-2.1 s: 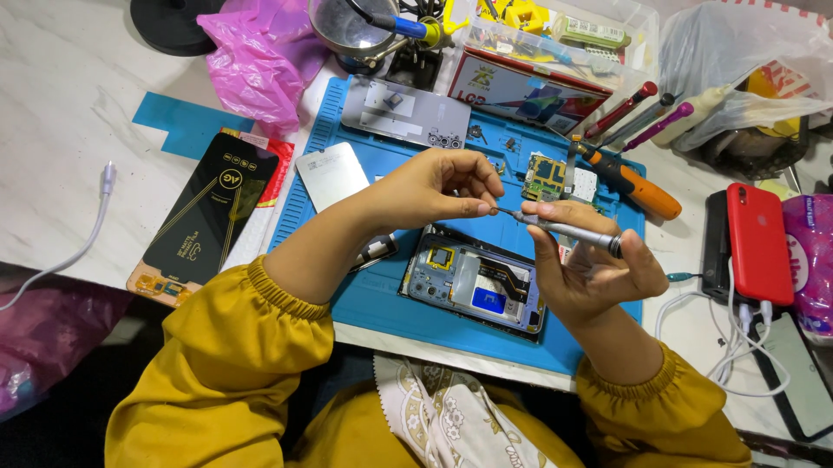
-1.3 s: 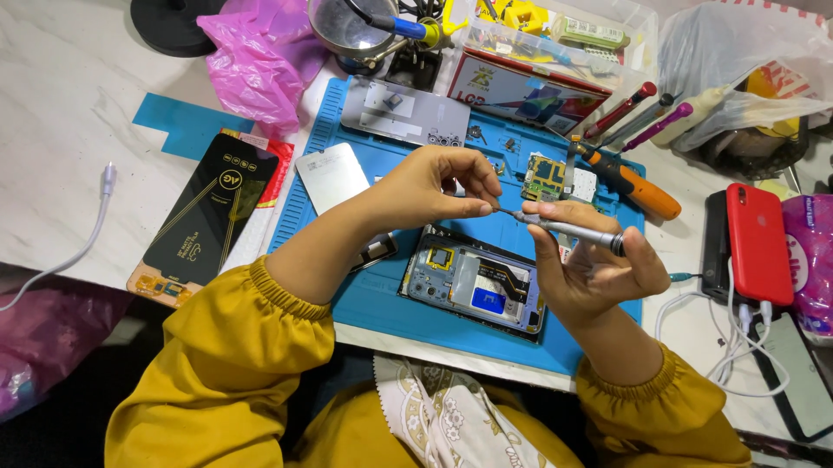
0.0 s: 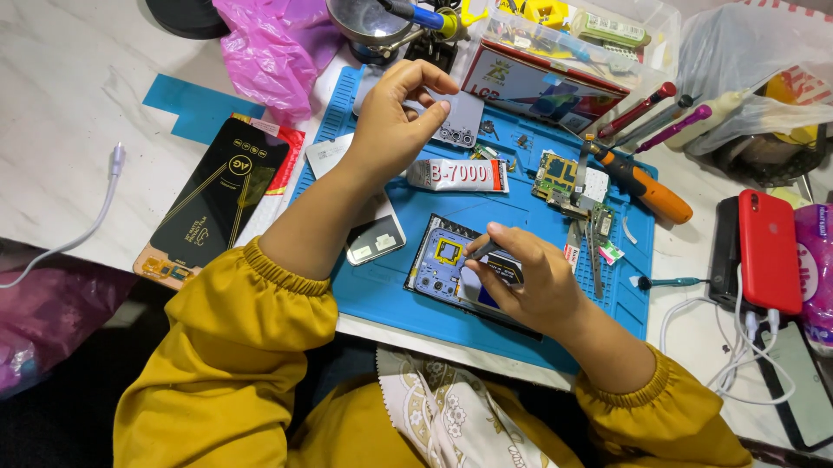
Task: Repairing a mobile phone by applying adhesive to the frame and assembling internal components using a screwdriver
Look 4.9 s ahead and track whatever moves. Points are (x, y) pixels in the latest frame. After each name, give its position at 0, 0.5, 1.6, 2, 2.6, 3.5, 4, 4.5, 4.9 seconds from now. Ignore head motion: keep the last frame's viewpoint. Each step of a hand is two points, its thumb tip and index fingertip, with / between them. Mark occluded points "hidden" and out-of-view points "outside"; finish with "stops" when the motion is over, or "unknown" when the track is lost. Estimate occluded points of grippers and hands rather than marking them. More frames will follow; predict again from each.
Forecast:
silver precision screwdriver: (483, 248) (476, 264) (484, 271) (490, 264) (480, 262) (574, 238) stops
left hand: (446, 106)/(454, 94) (398, 93)/(411, 85) (394, 104)/(404, 99) (400, 103)/(421, 90) (466, 145)/(470, 139) (495, 216)/(503, 207) (497, 224)/(504, 216) stops
right hand: (469, 269)/(489, 233) (467, 277)/(490, 254) (465, 284)/(500, 272) (471, 281)/(508, 259) (472, 271)/(491, 255) (542, 244)/(642, 250) (540, 248)/(641, 258) (539, 248)/(643, 257) (536, 243)/(634, 245)

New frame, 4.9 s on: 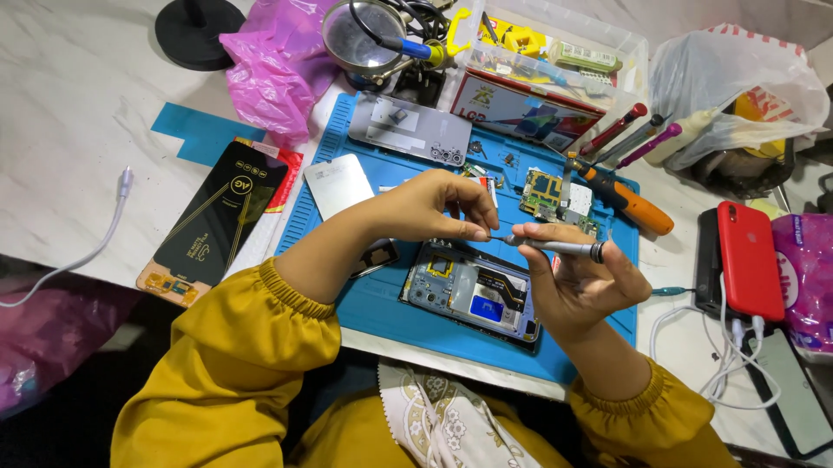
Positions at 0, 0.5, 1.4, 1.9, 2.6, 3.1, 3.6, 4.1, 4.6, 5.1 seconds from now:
silver precision screwdriver: (551, 246) (488, 253) (494, 252) (501, 251) (549, 255) (551, 262) (554, 261) (549, 250) (533, 258) (539, 260)
B-7000 glue tube: (482, 190) (482, 190) (461, 200) (468, 194) stops
left hand: (489, 240)/(494, 229) (458, 136)/(456, 135) (433, 190)/(428, 195) (406, 181)/(408, 184) (473, 237)/(468, 237) (482, 245)/(477, 244) (489, 246)/(484, 243) (488, 238)/(491, 229) (432, 293)/(458, 236) (409, 305)/(455, 238)
right hand: (520, 253)/(608, 250) (464, 268)/(520, 241) (476, 264)/(528, 235) (481, 263)/(535, 237) (522, 264)/(614, 264) (520, 267)/(616, 277) (523, 265)/(618, 279) (522, 260)/(611, 254) (504, 266)/(584, 259) (511, 271)/(594, 266)

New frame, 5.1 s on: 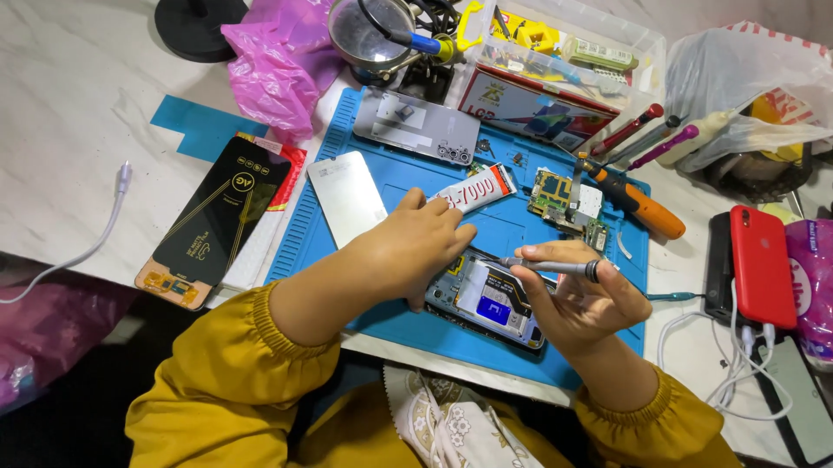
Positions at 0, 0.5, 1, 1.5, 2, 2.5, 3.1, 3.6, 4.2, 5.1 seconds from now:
silver precision screwdriver: (547, 265) (572, 264) (523, 250) (499, 246) (474, 249) (474, 246) (477, 255) (480, 256) (483, 253) (487, 267)
opened phone chassis: (480, 295) (496, 302) stops
left hand: (411, 306)/(458, 237) (425, 312)/(489, 253) (448, 198)/(453, 166) (451, 181)/(446, 172) (447, 167)/(445, 155) (387, 112)/(392, 108) (399, 123)/(401, 128) (383, 119)/(386, 118) (379, 117)/(385, 119) (400, 114)/(401, 114)
right hand: (517, 274)/(604, 273) (549, 263)/(647, 279) (492, 260)/(559, 239) (478, 257)/(523, 230) (471, 254)/(483, 228) (461, 258)/(477, 230) (459, 269)/(484, 245) (470, 263)/(487, 246) (469, 262)/(495, 245) (471, 271)/(495, 260)

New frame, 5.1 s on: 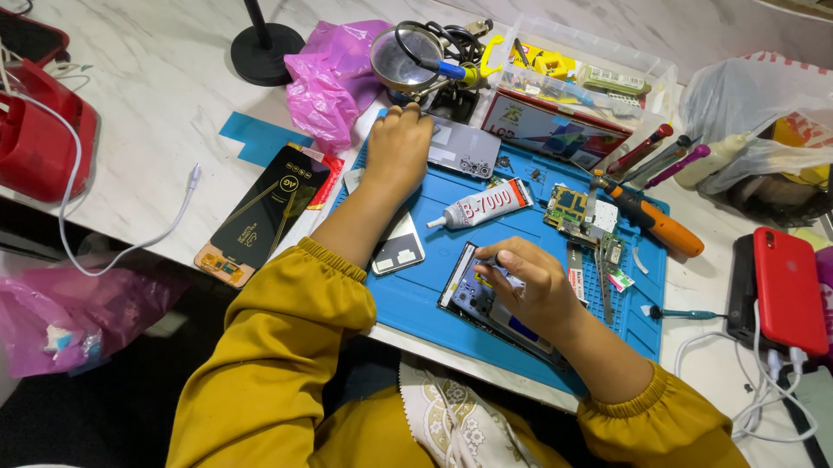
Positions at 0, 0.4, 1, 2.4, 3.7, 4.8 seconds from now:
silver precision screwdriver: (489, 261) (540, 240) (577, 238) (593, 246) (504, 239) (486, 248)
left hand: (424, 132)/(425, 131) (461, 161)/(466, 153) (507, 241)/(516, 234) (511, 248)/(524, 237) (479, 157)/(484, 152) (396, 140)/(407, 126)
right hand: (476, 266)/(495, 252) (512, 252)/(575, 224) (554, 241)/(632, 243) (562, 253)/(656, 247) (486, 249)/(526, 223) (484, 258)/(498, 237)

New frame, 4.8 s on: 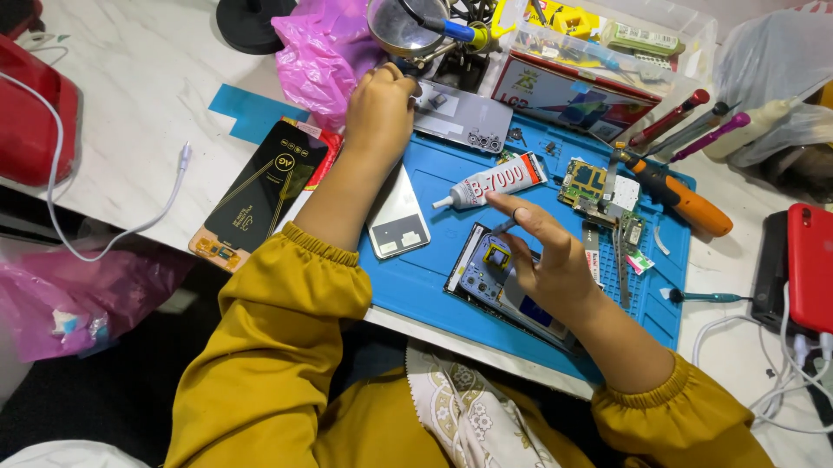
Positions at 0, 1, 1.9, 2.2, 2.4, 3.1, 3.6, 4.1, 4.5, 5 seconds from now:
silver precision screwdriver: (502, 227) (499, 236) (509, 213) (496, 223) (500, 218) (506, 227) (504, 221) (602, 220) (586, 221) (581, 221)
left hand: (403, 108)/(414, 91) (410, 103)/(422, 89) (484, 141)/(488, 138) (487, 156)/(496, 153) (493, 167)/(500, 159) (493, 186)/(503, 172) (491, 189)/(502, 177) (500, 206)/(512, 192) (511, 212)/(517, 201) (510, 215)/(516, 204)
right hand: (500, 238)/(517, 216) (484, 240)/(512, 232) (489, 230)/(523, 197) (486, 231)/(500, 212) (490, 228)/(508, 203) (493, 235)/(509, 206) (490, 229)/(515, 204) (574, 230)/(667, 228) (561, 230)/(648, 232) (558, 230)/(645, 232)

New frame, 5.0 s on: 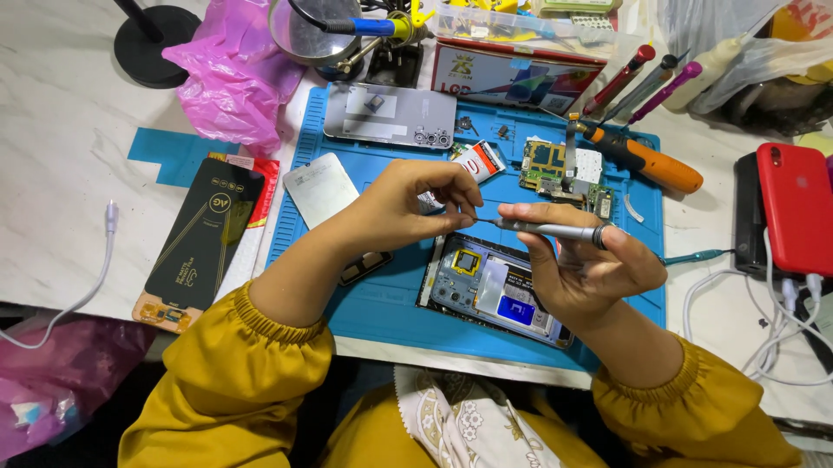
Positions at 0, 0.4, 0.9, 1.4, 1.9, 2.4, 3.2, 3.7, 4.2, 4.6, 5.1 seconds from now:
silver precision screwdriver: (544, 229) (537, 229) (459, 277) (461, 277) (461, 272) (456, 284) (438, 285) (441, 295) (446, 312) (459, 284) (450, 307)
left hand: (472, 223)/(477, 211) (471, 226)/(478, 198) (418, 127)/(421, 119) (418, 127)/(422, 125) (418, 128)/(423, 127) (421, 129)/(426, 128) (336, 89)/(340, 85) (340, 110)/(352, 95) (360, 81)/(350, 89) (361, 106)/(357, 95) (385, 117)/(379, 116)
right hand: (523, 239)/(614, 236) (517, 238)/(603, 229) (458, 296)/(473, 269) (458, 294)/(474, 270) (461, 291)/(475, 265) (458, 295)/(465, 283) (460, 286)/(447, 277) (456, 301)/(455, 294) (456, 301)/(456, 312) (470, 290)/(472, 284) (449, 306)/(446, 314)

